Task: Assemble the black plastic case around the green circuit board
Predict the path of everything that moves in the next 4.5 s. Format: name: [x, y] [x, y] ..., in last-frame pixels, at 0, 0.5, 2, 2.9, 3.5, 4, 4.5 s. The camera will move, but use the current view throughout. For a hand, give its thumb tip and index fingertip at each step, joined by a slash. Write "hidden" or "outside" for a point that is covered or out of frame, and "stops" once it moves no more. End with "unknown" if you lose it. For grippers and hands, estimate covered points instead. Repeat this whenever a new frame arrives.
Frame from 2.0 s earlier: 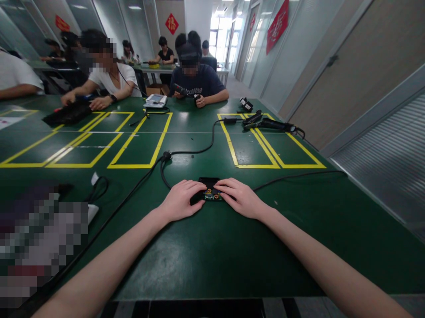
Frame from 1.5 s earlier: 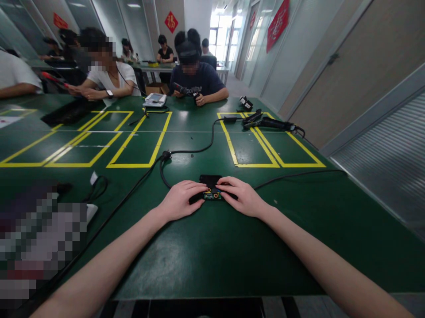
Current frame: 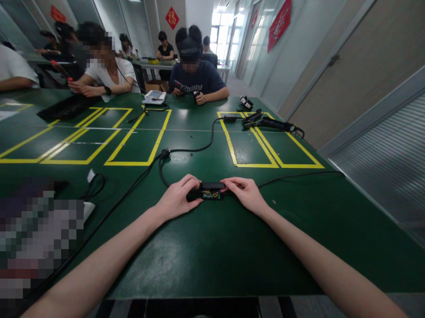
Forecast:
black plastic case top half: [212, 185] [212, 188] [215, 194] [214, 193] [217, 198] [214, 195] [211, 196]
left hand: [200, 199]/[201, 190] [200, 200]/[209, 188] [209, 201]/[209, 197] [207, 202]/[209, 195] [211, 205]/[210, 196] [214, 204]/[210, 194] [214, 204]/[206, 197]
right hand: [222, 183]/[218, 184] [223, 190]/[219, 189] [223, 196]/[232, 208] [215, 202]/[213, 190] [213, 205]/[213, 198] [219, 200]/[209, 192] [216, 206]/[209, 192]

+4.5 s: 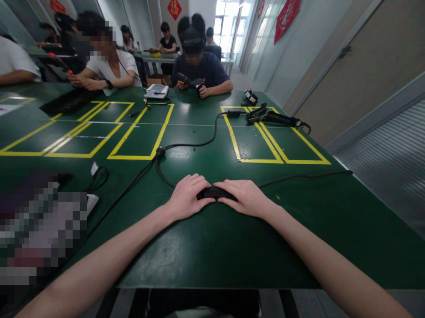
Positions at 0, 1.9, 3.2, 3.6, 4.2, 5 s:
black plastic case top half: [214, 191] [312, 161] hidden [320, 168] [277, 181] [225, 196]
black plastic case bottom half: [214, 197] [311, 166] hidden [303, 166] [271, 192] [229, 226]
left hand: [217, 199]/[208, 192] [214, 205]/[217, 199] [213, 204]/[217, 198] [213, 205]/[216, 198] [213, 204]/[217, 198] [216, 215]/[220, 195]
right hand: [218, 200]/[212, 187] [307, 165]/[318, 163] unknown

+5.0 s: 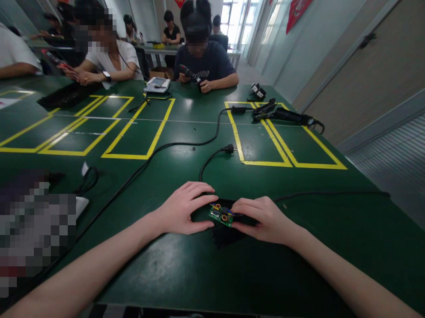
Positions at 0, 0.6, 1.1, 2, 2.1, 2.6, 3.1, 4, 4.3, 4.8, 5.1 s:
green circuit board with attached power cord: [221, 215] [220, 211] [216, 208] [214, 201] [214, 200] [213, 196] [217, 194] [219, 193] [219, 201] [217, 199] [217, 195]
black plastic case top half: [224, 203] [220, 194] [218, 191] [215, 186] [214, 187] [216, 184] [216, 180] stops
black plastic case bottom half: [227, 236] [227, 234] [225, 229] [216, 216] [216, 216] [216, 211] [216, 211] [216, 211] [216, 211] [217, 205] [217, 200]
left hand: [213, 223]/[219, 201] [204, 201]/[209, 200] [204, 202]/[207, 195] [203, 213]/[204, 187] [204, 214]/[205, 187] [203, 206]/[207, 185] [197, 196]/[200, 185] [193, 186]/[193, 192] [194, 192]/[191, 199] [193, 196]/[192, 199] [194, 192]/[195, 192]
right hand: [232, 223]/[230, 217] [230, 220]/[227, 211] [228, 221]/[219, 200] [226, 216]/[221, 192] [226, 216]/[220, 195] [224, 207]/[219, 193] [234, 196]/[228, 186] [240, 192]/[245, 201] [240, 196]/[245, 207] [238, 200]/[239, 201] [240, 194]/[233, 191]

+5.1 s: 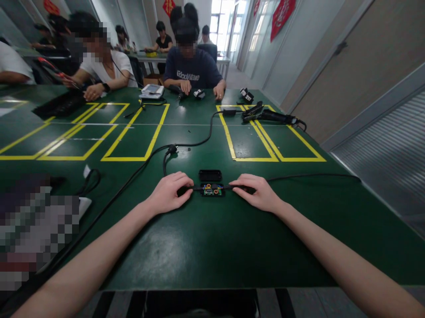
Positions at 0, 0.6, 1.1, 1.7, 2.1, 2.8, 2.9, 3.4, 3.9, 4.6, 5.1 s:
black plastic case top half: [211, 175] [211, 175] [210, 175] [214, 178] [214, 180] [213, 191] [213, 191] [213, 191] [214, 190] [213, 199] [215, 196]
black plastic case bottom half: [212, 194] [213, 194] [213, 196] [213, 196] [213, 196] [213, 197] [213, 197] [213, 197] [214, 197] [213, 204] [215, 202]
left hand: [191, 189]/[193, 189] [199, 195]/[206, 188] [203, 198]/[208, 177] [203, 198]/[209, 180] [202, 197]/[208, 170] [202, 198]/[206, 193] [202, 199]/[206, 193] [205, 199]/[207, 194] [206, 190]/[207, 191] [215, 204]/[208, 196] [212, 204]/[210, 195]
right hand: [233, 189]/[227, 187] [226, 195]/[225, 195] [223, 189]/[216, 175] [224, 184]/[223, 181] [224, 184]/[219, 176] [221, 201]/[222, 193] [221, 200]/[222, 193] [221, 200]/[222, 193] [223, 191]/[223, 194] [216, 203]/[215, 196] [219, 203]/[210, 193]

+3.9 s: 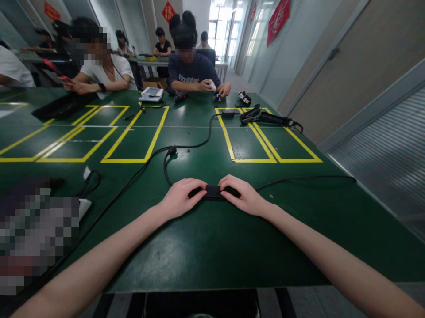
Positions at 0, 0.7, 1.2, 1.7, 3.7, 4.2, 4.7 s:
black plastic case top half: [213, 191] [213, 199] [214, 196] [216, 190] [317, 148] [308, 153] [300, 158]
black plastic case bottom half: [213, 197] [213, 204] [214, 202] [218, 196] [312, 153] [302, 156] [292, 159]
left hand: [205, 191]/[207, 192] [215, 205]/[208, 197] [211, 205]/[210, 196] [209, 201]/[223, 190] [200, 192]/[206, 191] stops
right hand: [222, 192]/[222, 194] [215, 203]/[214, 197] [219, 204]/[210, 194] [222, 191]/[211, 187] [309, 155]/[314, 154] unknown

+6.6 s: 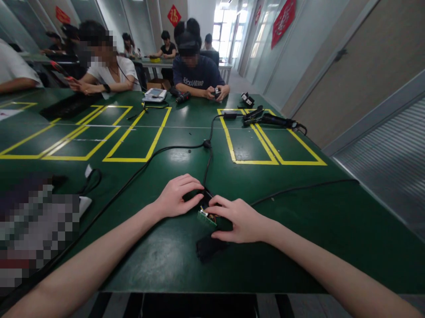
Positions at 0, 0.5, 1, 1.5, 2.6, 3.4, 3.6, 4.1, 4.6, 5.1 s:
green circuit board with attached power cord: [209, 216] [212, 211] [211, 204] [210, 196] [208, 191] [208, 191] [208, 191] [208, 191] [207, 187] [208, 187]
black plastic case top half: [207, 198] [213, 186] [213, 184] [207, 179] [207, 175] stops
black plastic case bottom half: [212, 246] [214, 228] [218, 224] [218, 220] [210, 206] [206, 200] stops
left hand: [202, 195]/[206, 192] [208, 216]/[198, 204] [209, 211]/[191, 203] [204, 201]/[201, 186] [201, 196]/[204, 179] [200, 195]/[204, 180] [200, 194]/[204, 178] [194, 187]/[204, 179] [193, 184]/[193, 186] [190, 180]/[181, 191]
right hand: [214, 232]/[205, 213] [217, 220]/[209, 198] [219, 225]/[207, 191] [217, 219]/[208, 182] [214, 200]/[211, 176] [218, 200]/[213, 175] [217, 201]/[213, 175] [223, 191]/[214, 184] [223, 188]/[220, 189] [225, 184]/[227, 192]

